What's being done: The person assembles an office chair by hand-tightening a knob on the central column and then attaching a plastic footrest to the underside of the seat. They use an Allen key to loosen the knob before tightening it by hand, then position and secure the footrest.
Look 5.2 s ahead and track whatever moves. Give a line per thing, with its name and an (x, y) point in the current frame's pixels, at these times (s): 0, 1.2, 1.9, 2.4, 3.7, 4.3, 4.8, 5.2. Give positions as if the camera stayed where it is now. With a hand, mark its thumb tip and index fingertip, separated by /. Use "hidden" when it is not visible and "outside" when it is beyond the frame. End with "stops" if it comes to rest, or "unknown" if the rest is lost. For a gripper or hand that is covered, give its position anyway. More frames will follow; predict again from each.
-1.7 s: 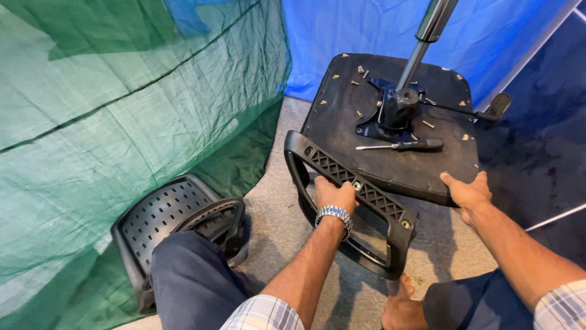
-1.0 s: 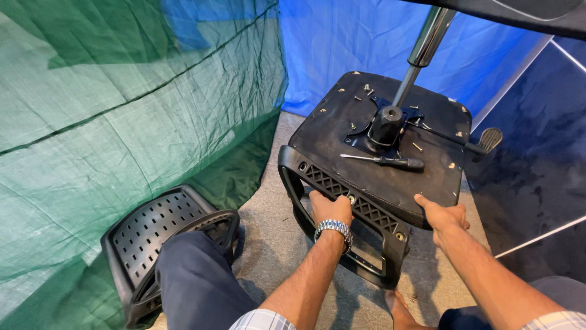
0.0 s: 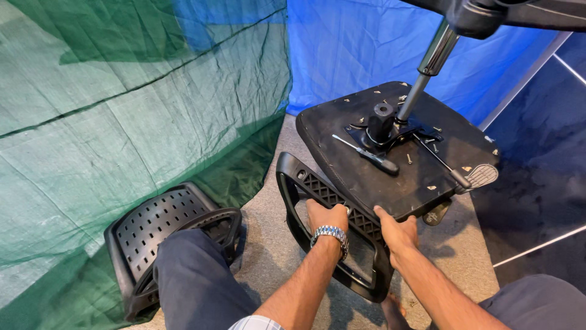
black plastic armrest with lattice bar: (344, 209) (333, 209) (338, 215) (335, 217) (336, 235) (320, 237) (331, 239) (346, 236)
left hand: (340, 209)/(323, 204) (325, 205)/(314, 198) (327, 209)/(323, 205) (323, 211)/(318, 206) (322, 231)/(317, 225) (306, 230)/(302, 224) (299, 208)/(313, 226) (312, 201)/(325, 225)
right hand: (377, 210)/(398, 218) (385, 212)/(379, 218) (454, 201)/(477, 212) (484, 177)/(502, 186) (413, 214)/(462, 226) (364, 218)/(399, 226) (355, 226)/(391, 221) (445, 179)/(488, 178)

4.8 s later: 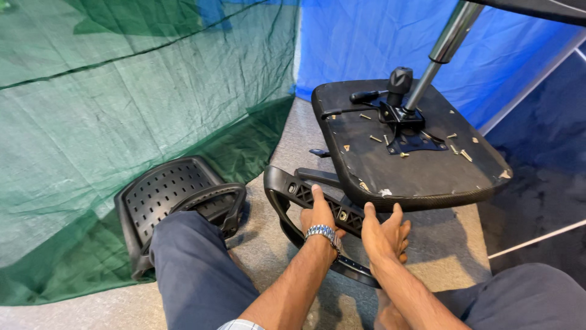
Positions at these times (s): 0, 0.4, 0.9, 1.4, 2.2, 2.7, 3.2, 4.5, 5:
black plastic armrest with lattice bar: (342, 217) (357, 215) (368, 207) (374, 208) (411, 215) (433, 211) (465, 202) (471, 173) (472, 174)
black office chair seat with metal column: (408, 139) (407, 138) (402, 136) (396, 132) (399, 137) stops
left hand: (314, 185)/(324, 204) (327, 179)/(336, 204) (336, 175)/(344, 197) (339, 176)/(351, 198) (362, 187)/(380, 208) (384, 201)/(408, 213) (431, 203)/(453, 218) (475, 212)/(461, 200) (479, 219)/(462, 207)
right hand: (366, 207)/(401, 205) (457, 169)/(500, 172) (475, 163)/(501, 161) (450, 182)/(502, 184) (439, 204)/(461, 215) (467, 211)/(509, 236) (483, 199)/(486, 197) (478, 178)/(474, 179) (476, 181)/(475, 180)

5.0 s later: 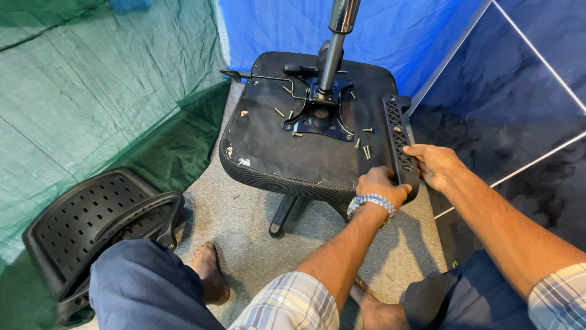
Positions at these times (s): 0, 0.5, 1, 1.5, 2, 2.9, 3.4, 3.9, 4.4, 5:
left hand: (409, 189)/(393, 179) (401, 195)/(382, 194) (388, 189)/(337, 203) (328, 171)/(308, 183) (330, 173)/(309, 184) (334, 174)/(314, 187) (336, 171)/(319, 192) (338, 173)/(318, 193) (341, 175)/(326, 187) (351, 175)/(338, 201)
right hand: (406, 148)/(406, 147) (395, 158)/(407, 142) (392, 163)/(398, 146) (385, 164)/(396, 145) (387, 164)/(398, 144) (390, 162)/(395, 141) (395, 162)/(410, 146) (398, 166)/(414, 150) (401, 161)/(397, 154) (395, 162)/(406, 150)

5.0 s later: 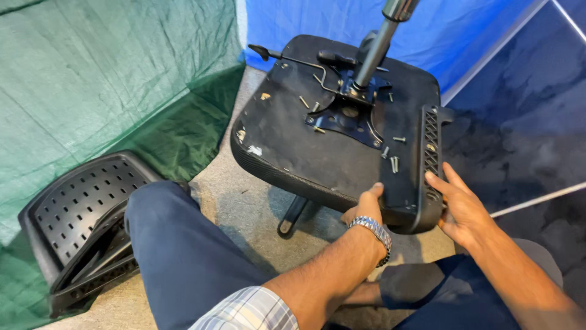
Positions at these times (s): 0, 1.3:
left hand: (377, 185)/(358, 209) (411, 201)/(345, 213)

